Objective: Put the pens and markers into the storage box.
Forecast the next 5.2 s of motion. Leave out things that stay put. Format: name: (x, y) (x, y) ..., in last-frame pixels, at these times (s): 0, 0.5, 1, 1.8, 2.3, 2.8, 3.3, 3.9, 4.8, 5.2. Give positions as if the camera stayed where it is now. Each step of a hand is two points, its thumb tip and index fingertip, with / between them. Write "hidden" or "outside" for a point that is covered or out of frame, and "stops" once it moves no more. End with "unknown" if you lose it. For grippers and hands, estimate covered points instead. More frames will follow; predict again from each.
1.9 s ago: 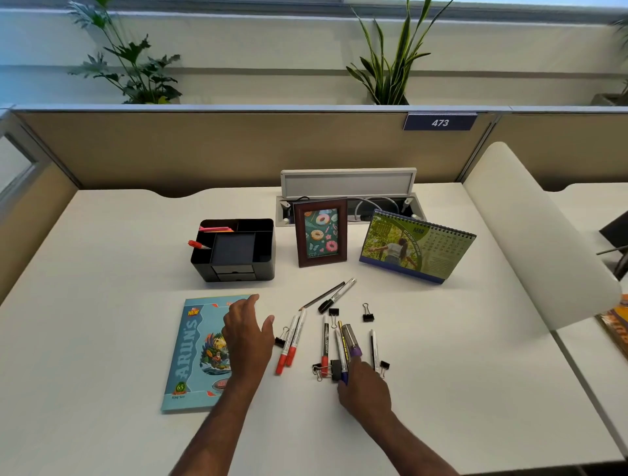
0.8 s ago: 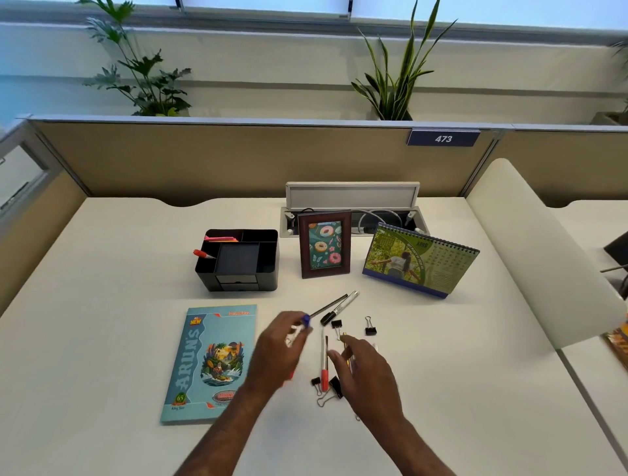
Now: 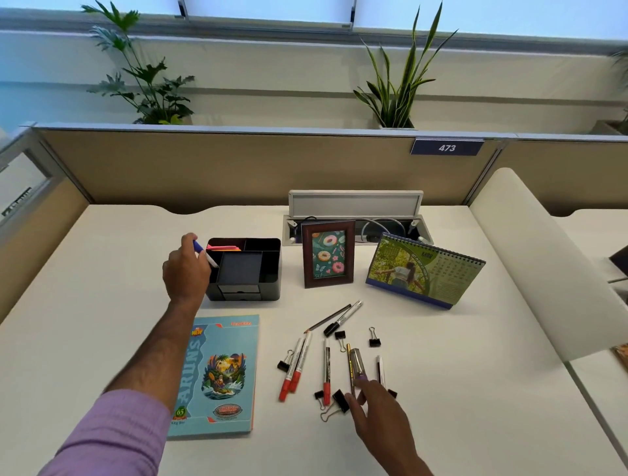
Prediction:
blue-capped white marker: (205, 254) (213, 264) (208, 260) stops
red-capped white marker: (327, 374) (327, 374) (325, 375) (309, 333) (213, 251) (210, 254) (215, 257) stops
black-capped white marker: (342, 319) (342, 319) (342, 319) (342, 319) (342, 319) (342, 319) (343, 317) (346, 319) (321, 314) (310, 316)
left hand: (201, 256)/(192, 242) (204, 267)/(203, 261) (230, 296)/(224, 274) (311, 338)/(309, 323) (208, 257)/(206, 247) (206, 257)/(200, 249) (208, 264)/(211, 258) (202, 272)/(206, 256) (304, 315)/(295, 295) (300, 311)/(295, 296)
right hand: (346, 402)/(352, 389) (341, 390)/(321, 373) (340, 387)/(324, 379) (314, 346)/(311, 330) (337, 360)/(336, 337) (338, 335)/(342, 312) (350, 343)/(334, 320) (352, 345)/(342, 330) (327, 323)/(322, 312) (314, 334)/(318, 310)

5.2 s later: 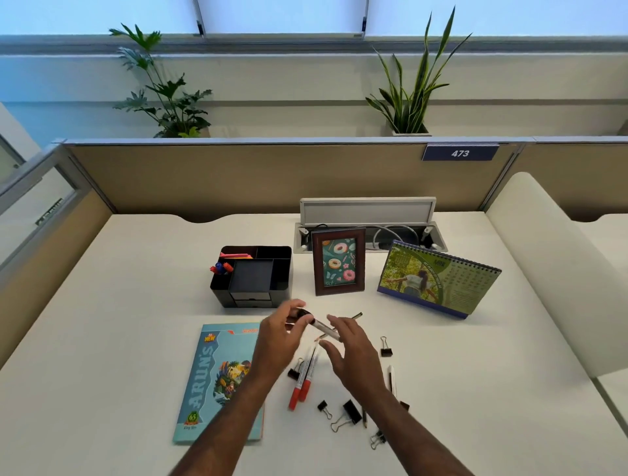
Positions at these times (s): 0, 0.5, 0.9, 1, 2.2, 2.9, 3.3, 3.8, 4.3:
black-capped white marker: (318, 325) (206, 247) (210, 257) (212, 259) stops
red-capped white marker: (309, 374) (309, 374) (309, 374) (309, 374) (309, 346) (238, 256) (217, 256) (225, 262) (226, 264)
blue-capped white marker: (391, 381) (391, 381) (391, 381) (391, 381) (391, 381) (391, 381) (391, 381) (388, 375) (394, 396)
left hand: (309, 319)/(304, 304) (200, 244)/(195, 239) (210, 259)/(209, 257) (208, 260)/(208, 257) (284, 323)/(281, 309) (230, 262)/(228, 254) (208, 251)/(204, 243) (215, 264)/(213, 261) (221, 281)/(219, 269)
right hand: (323, 342)/(327, 319) (335, 374)/(336, 352) (326, 381)/(322, 359) (322, 384)/(316, 363) (318, 353)/(311, 346) (320, 371)/(322, 350) (337, 385)/(337, 367) (388, 392)/(389, 386) (391, 412)/(403, 433)

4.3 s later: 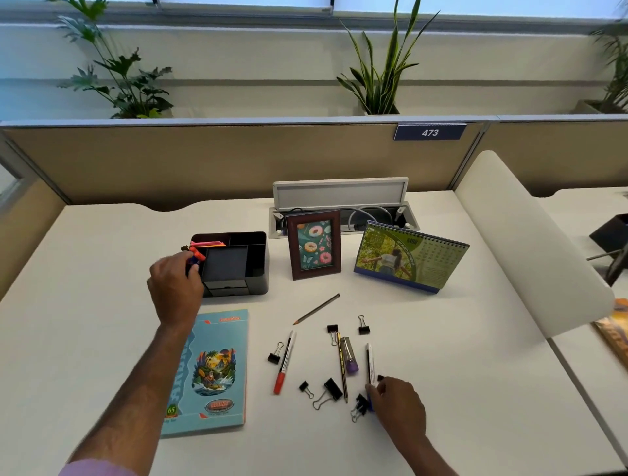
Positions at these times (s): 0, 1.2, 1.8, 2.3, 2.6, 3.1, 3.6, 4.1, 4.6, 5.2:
blue-capped white marker: (371, 371) (337, 361) (220, 257) (189, 239) (197, 244) stops
red-capped white marker: (285, 362) (285, 362) (285, 362) (285, 362) (285, 362) (285, 362) (278, 374) (271, 326) (180, 230) (183, 233)
left hand: (192, 270)/(189, 257) (335, 364)/(337, 350) (215, 257)/(206, 241) (178, 238)/(175, 232) (192, 250)/(187, 239) (194, 267)/(188, 243) (241, 332)/(233, 316) (266, 326)/(264, 312) (168, 229)/(165, 220) (173, 224)/(169, 213)
right hand: (370, 386)/(382, 404) (363, 348)/(356, 373) (360, 368)/(358, 389) (363, 374)/(362, 394) (359, 377)/(359, 394) (303, 368)/(293, 352) (305, 383)/(292, 373) (278, 334)/(276, 320) (316, 375)/(317, 354) (327, 383)/(326, 363)

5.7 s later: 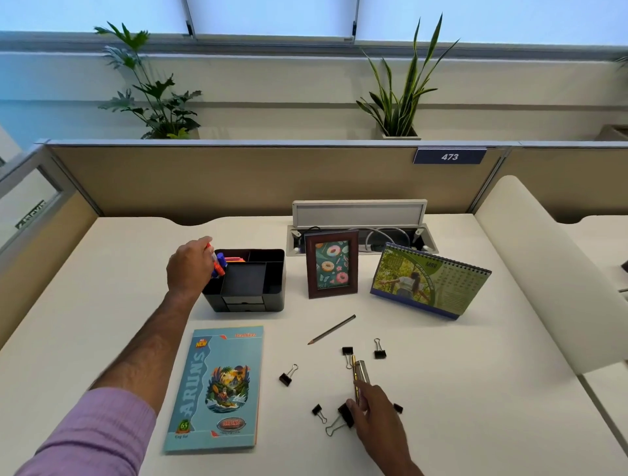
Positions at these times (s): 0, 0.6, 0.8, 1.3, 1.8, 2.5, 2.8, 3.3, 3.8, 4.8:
yellow and black pencil: (354, 378) (354, 378) (350, 388) (358, 384) (344, 393) (195, 279) (202, 287) stops
dark grey pencil: (332, 330) (332, 330) (332, 330) (332, 330) (332, 330) (332, 330) (332, 330) (333, 329) (332, 339) (215, 288)
left hand: (207, 248)/(204, 239) (207, 281)/(208, 251) (207, 277)/(205, 247) (272, 339)/(271, 311) (341, 395)/(343, 378) (185, 274)/(180, 270) (202, 287)/(199, 286) (204, 298)/(199, 295) (234, 341)/(226, 338) (204, 288)/(205, 282)
right hand: (349, 405)/(352, 388) (367, 387)/(368, 392) (355, 391)/(363, 398) (359, 393)/(366, 406) (342, 379)/(342, 390) (350, 392)/(345, 410) (348, 395)/(348, 415) (327, 350)/(314, 330) (332, 367)/(325, 362) (326, 382)/(325, 363)

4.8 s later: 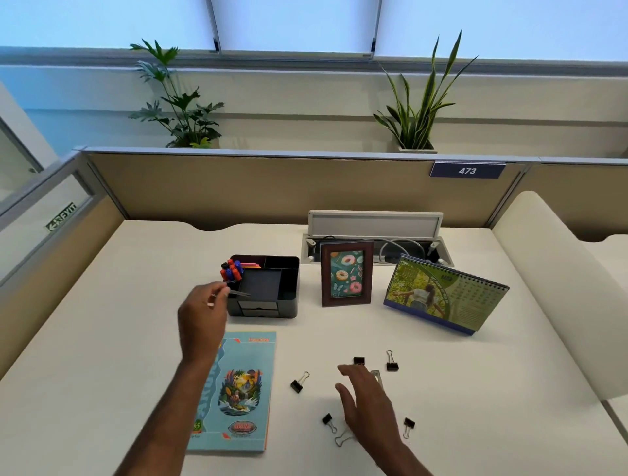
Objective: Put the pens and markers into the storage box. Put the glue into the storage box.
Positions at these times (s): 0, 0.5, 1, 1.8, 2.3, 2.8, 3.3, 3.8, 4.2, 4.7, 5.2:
dark grey pencil: (234, 292) (226, 296) (224, 297) stops
clear glue bottle with purple cap: (377, 379) (377, 385) (374, 380) (344, 353) (280, 288) (290, 292) (293, 289) (292, 291) stops
left hand: (224, 291)/(224, 285) (222, 294)/(223, 294) (229, 303)/(219, 289) (346, 373)/(340, 358) (288, 298)/(278, 281) (294, 298)/(294, 286) (291, 288)/(290, 285) (288, 293)/(289, 288) (294, 292)/(293, 284) (268, 320)/(271, 318) (260, 321)/(261, 313)
right hand: (338, 390)/(338, 372) (366, 407)/(376, 388) (374, 394)/(380, 389) (348, 365)/(341, 367) (345, 402)/(340, 401) (346, 417)/(339, 414) (347, 405)/(343, 412) (355, 411)/(347, 417) (358, 421)/(347, 424) (322, 387)/(325, 376) (300, 324)/(282, 295)

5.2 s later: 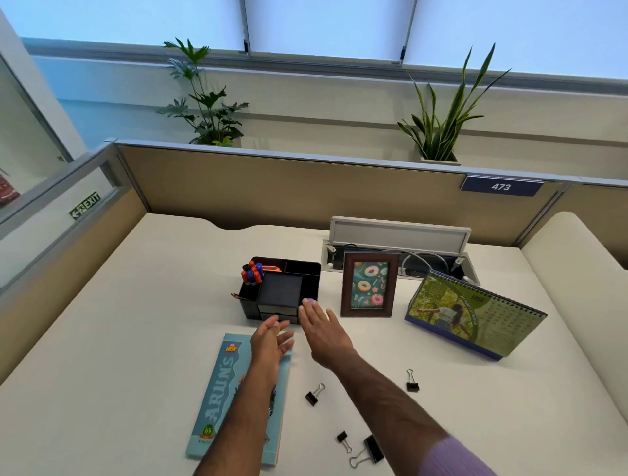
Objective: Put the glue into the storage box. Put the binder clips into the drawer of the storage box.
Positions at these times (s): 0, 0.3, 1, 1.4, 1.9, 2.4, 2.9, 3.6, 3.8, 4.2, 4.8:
clear storage box drawer: (278, 313) (277, 312) (276, 317) (272, 324) (273, 326) (281, 330) stops
small black binder clip: (464, 453) (464, 453) (464, 453) (464, 453) (464, 453) (464, 453) (456, 463) (346, 428) (299, 362) (295, 348) (291, 332)
left hand: (278, 327)/(279, 319) (283, 323)/(280, 316) (282, 322)/(284, 328) (276, 335)/(281, 341) (273, 340)/(279, 348) (285, 372)/(287, 377) (324, 389)/(326, 394) (328, 389)/(345, 403) (281, 333)/(303, 345) (256, 286)/(273, 309) (301, 346)/(307, 353)
right hand: (319, 334)/(303, 302) (320, 335)/(302, 302) (323, 337)/(300, 301) (323, 338)/(300, 302) (324, 340)/(305, 303) (416, 422)/(413, 408) (426, 453)/(425, 451) (366, 422)/(364, 410) (383, 445)/(383, 431) outside/(391, 442) outside/(403, 448)

